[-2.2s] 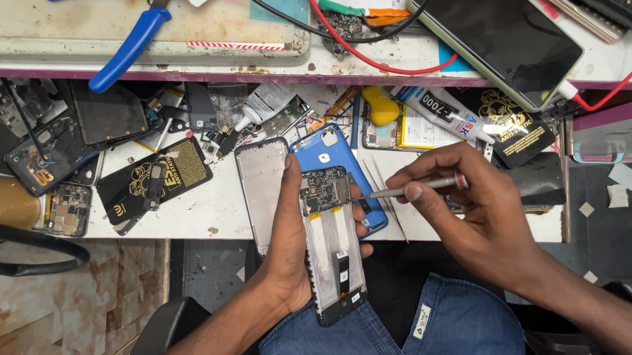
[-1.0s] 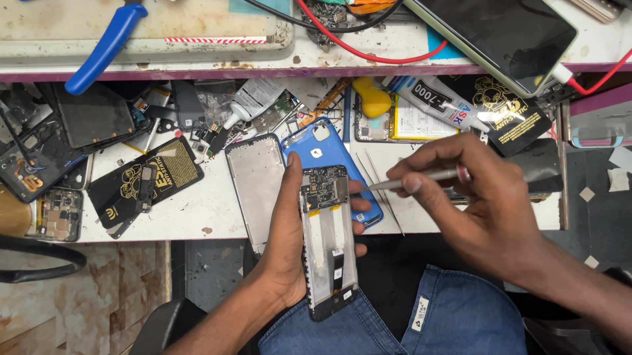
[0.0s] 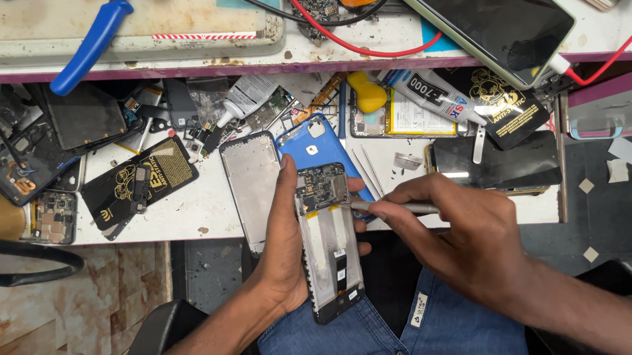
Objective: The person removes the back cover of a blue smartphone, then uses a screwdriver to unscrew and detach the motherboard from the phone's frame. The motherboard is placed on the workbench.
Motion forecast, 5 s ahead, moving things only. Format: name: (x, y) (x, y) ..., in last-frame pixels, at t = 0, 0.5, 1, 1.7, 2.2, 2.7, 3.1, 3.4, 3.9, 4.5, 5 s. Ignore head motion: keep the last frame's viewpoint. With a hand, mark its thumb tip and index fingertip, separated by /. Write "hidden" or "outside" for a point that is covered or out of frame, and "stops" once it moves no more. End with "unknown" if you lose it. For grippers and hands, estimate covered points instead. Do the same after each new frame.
opened phone frame with motherboard: (330, 242) (330, 244) (328, 242) (325, 241) (323, 241) (324, 240) (329, 243) (332, 246) (333, 248) stops
silver precision screwdriver with red cap: (395, 207) (392, 198) (389, 190) (403, 184) (393, 182) (401, 179) (401, 197) (393, 205) (390, 209) (385, 205) (386, 199)
left hand: (278, 161)/(362, 186) (277, 159)/(362, 188) (277, 157)/(361, 186) (276, 160)/(353, 185) (275, 159)/(351, 181) (279, 160)/(352, 184) (283, 161)/(364, 188) (287, 165)/(368, 191) (291, 169)/(366, 196) stops
right hand: (382, 215)/(396, 196) (391, 214)/(389, 173) (400, 204)/(393, 167) (399, 189)/(405, 166) (393, 187)/(400, 166) (399, 184)/(407, 165) (396, 203)/(404, 180) (389, 216)/(393, 193) (377, 219)/(391, 197) (381, 221)/(380, 183) (396, 214)/(395, 185)

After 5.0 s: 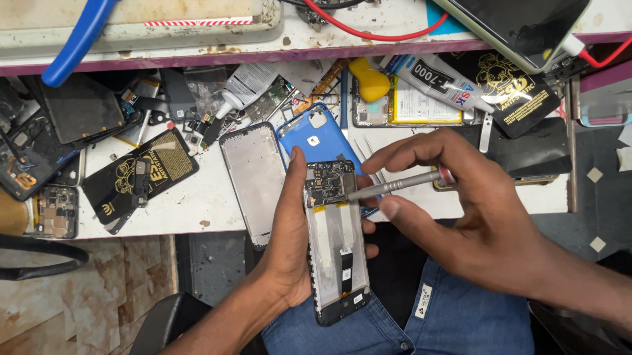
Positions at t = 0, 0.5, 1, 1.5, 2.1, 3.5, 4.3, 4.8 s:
opened phone frame with motherboard: (337, 243) (333, 237) (328, 232) (329, 232) (336, 236) (346, 249) (347, 248) (321, 239)
silver precision screwdriver with red cap: (389, 187) (409, 178) (401, 170) (408, 167) (395, 193) (393, 190) (397, 184) (413, 166)
left hand: (289, 156)/(367, 184) (283, 153)/(361, 182) (276, 153)/(356, 170) (281, 153)/(357, 174) (290, 154)/(371, 178) (297, 165)/(374, 195) (300, 160)/(369, 192) (269, 155)/(340, 179)
right hand: (399, 203)/(398, 173) (410, 190)/(413, 162) (403, 180)/(407, 157) (408, 179)/(416, 154) (396, 204)/(401, 176) (385, 201)/(392, 160) (396, 190)/(395, 168) (409, 170)/(413, 150)

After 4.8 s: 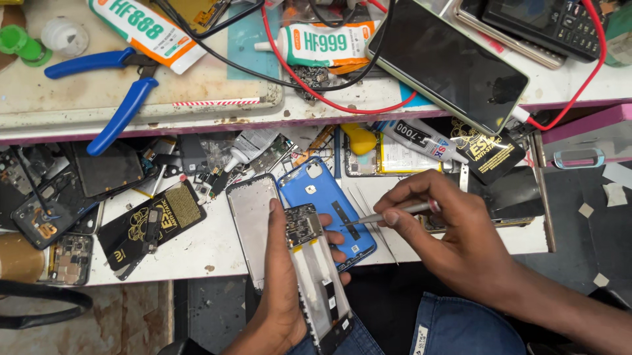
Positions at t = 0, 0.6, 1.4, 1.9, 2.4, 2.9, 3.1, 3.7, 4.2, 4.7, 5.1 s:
opened phone frame with motherboard: (317, 279) (325, 279) (335, 285) (336, 289) (338, 288) (339, 294) (338, 295) (336, 294) stops
silver precision screwdriver with red cap: (393, 214) (389, 216) (385, 227) (382, 229) (381, 229) (378, 235) (379, 230) (378, 227) (377, 222) (376, 221) (386, 219)
left hand: (271, 205)/(334, 223) (288, 204)/(346, 222) (300, 211)/(368, 233) (302, 212)/(371, 237) (300, 212)/(372, 238) (299, 217)/(369, 251) (299, 217)/(369, 246) (296, 216)/(365, 243) (293, 213)/(361, 241) (299, 214)/(362, 242) (299, 213)/(364, 240)
right hand: (390, 218)/(393, 200) (379, 222)/(382, 206) (388, 234)/(389, 220) (384, 234)/(386, 220) (384, 235)/(385, 219) (379, 253)/(380, 233) (373, 241)/(376, 228) (377, 237)/(382, 212) (382, 230)/(379, 209) (384, 230)/(381, 209) (391, 214)/(388, 202)

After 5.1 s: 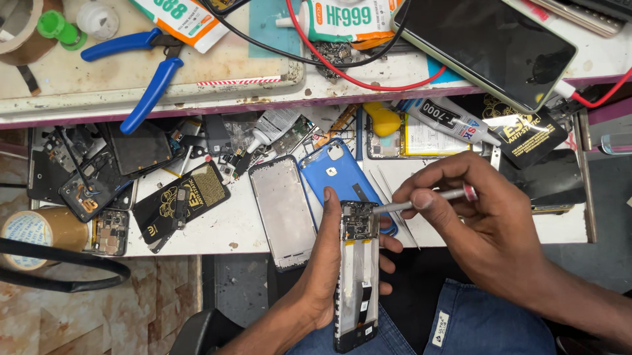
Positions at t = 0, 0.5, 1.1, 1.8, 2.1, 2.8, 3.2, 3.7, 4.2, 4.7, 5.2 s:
opened phone frame with motherboard: (357, 275) (343, 265) (349, 264) (359, 270) (363, 275) (367, 278) (365, 277) (373, 287) (373, 293) (363, 284) (318, 248)
silver precision screwdriver with red cap: (415, 203) (421, 196) (413, 196) (408, 198) (407, 199) (399, 202) (448, 230) (440, 228) (433, 226) (425, 224) (429, 216)
left hand: (323, 195)/(390, 226) (298, 191)/(364, 208) (306, 190)/(370, 204) (319, 193)/(395, 217) (324, 195)/(404, 218) (328, 195)/(408, 228) (326, 196)/(400, 229) (341, 203)/(411, 239) (349, 204)/(407, 258) (330, 197)/(395, 238) (265, 170)/(344, 196)
right hand: (421, 198)/(418, 185) (425, 192)/(427, 180) (407, 196)/(411, 184) (422, 183)/(415, 182) (419, 180)/(410, 182) (419, 178)/(405, 179) (406, 196)/(397, 194) (384, 259)/(368, 235) (376, 265)/(381, 246) (398, 226)/(394, 209) (389, 211)/(384, 201)

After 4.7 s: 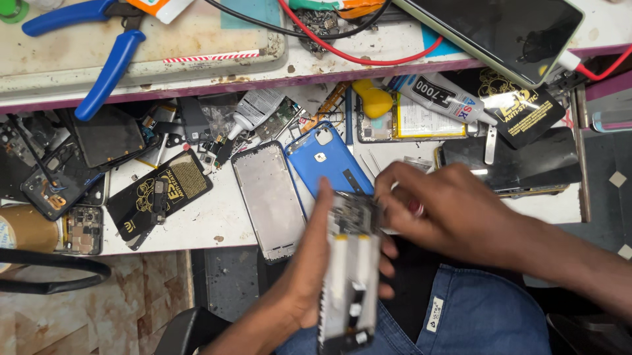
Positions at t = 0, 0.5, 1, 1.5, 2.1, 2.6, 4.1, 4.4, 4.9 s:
opened phone frame with motherboard: (351, 273) (302, 238) (309, 246) (341, 254) (345, 260) (339, 249) (337, 260) (335, 261) (331, 255)
silver precision screwdriver with red cap: (415, 208) (418, 200) (421, 192) (451, 151) (437, 187) (429, 193) (419, 177) (417, 175) (409, 174)
left hand: (314, 183)/(384, 224) (241, 156)/(329, 181) (260, 160)/(339, 191) (292, 169)/(375, 170) (299, 178)/(381, 175) (289, 185)/(364, 175) (291, 184)/(359, 182) (290, 184)/(356, 183) (287, 182)/(347, 180)
right hand: (386, 212)/(381, 194) (376, 195)/(371, 186) (421, 150)/(404, 145) (445, 155)/(468, 101) (446, 201)/(501, 168) (415, 202)/(457, 195) (428, 185)/(427, 158) (428, 186)/(423, 153) (413, 182)/(414, 159)

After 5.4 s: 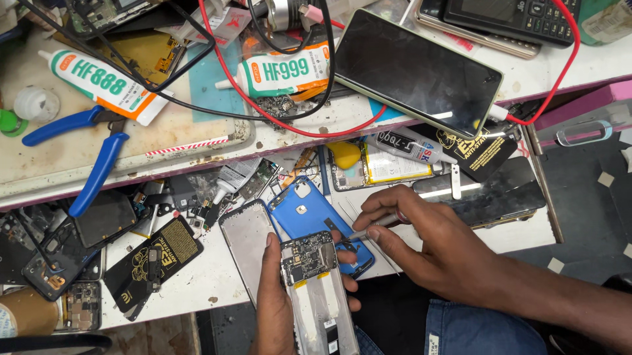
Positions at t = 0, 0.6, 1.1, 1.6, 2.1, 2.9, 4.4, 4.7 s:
opened phone frame with motherboard: (319, 302) (322, 303) (335, 311) (339, 311) (347, 317) (343, 314) (322, 305) (323, 305)
silver precision screwdriver with red cap: (370, 231) (378, 225) (373, 240) (371, 247) (386, 234) (379, 234) (372, 230) (373, 228)
left hand: (269, 238)/(338, 236) (277, 234)/(342, 235) (296, 238)/(356, 239) (302, 242)/(357, 239) (310, 245)/(369, 264) (308, 244)/(366, 256) (281, 237)/(339, 234) (281, 238)/(339, 235)
right hand: (376, 236)/(370, 210) (383, 231)/(384, 208) (384, 253)/(386, 234) (376, 261)/(381, 237) (371, 248)/(364, 216) (384, 239)/(367, 215) (375, 232)/(369, 212) (378, 227)/(374, 207)

